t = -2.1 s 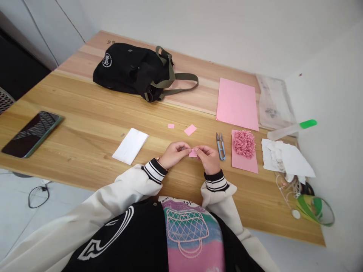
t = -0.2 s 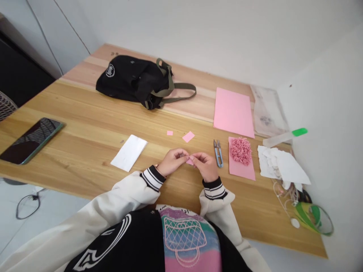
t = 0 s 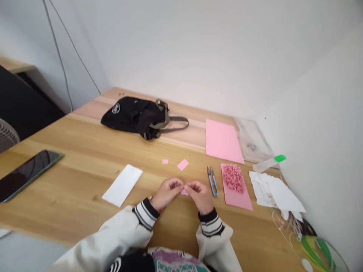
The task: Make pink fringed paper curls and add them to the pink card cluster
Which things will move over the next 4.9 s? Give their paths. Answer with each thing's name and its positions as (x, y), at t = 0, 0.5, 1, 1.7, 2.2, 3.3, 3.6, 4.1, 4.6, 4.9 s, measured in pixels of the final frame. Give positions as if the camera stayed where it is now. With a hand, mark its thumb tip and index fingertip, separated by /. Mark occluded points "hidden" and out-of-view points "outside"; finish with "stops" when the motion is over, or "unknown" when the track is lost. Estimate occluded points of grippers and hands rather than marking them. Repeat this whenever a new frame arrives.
left hand: (185, 186)/(183, 189) (185, 187)/(183, 188) (185, 190)/(183, 190) (187, 197)/(184, 194) (185, 194)/(184, 192) (184, 186)/(182, 189) (184, 189)/(183, 191) stops
right hand: (184, 186)/(186, 188) (183, 186)/(186, 188) (183, 191)/(187, 188) (180, 194)/(187, 192) (180, 199)/(185, 190) (185, 186)/(186, 184) stops

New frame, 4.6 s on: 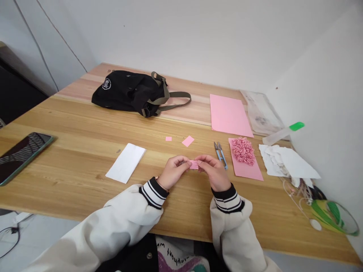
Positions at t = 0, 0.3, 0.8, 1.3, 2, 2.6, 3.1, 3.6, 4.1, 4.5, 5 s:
small pink fringed paper piece: (194, 165) (194, 164) (195, 165) (186, 153) (186, 156) stops
left hand: (194, 163)/(192, 166) (194, 163)/(192, 166) (195, 163)/(191, 166) (188, 150)/(184, 153) (187, 153)/(183, 157) stops
right hand: (196, 161)/(196, 160) (196, 160)/(196, 160) (196, 161)/(197, 160) (185, 150)/(186, 151) (185, 154)/(187, 156) stops

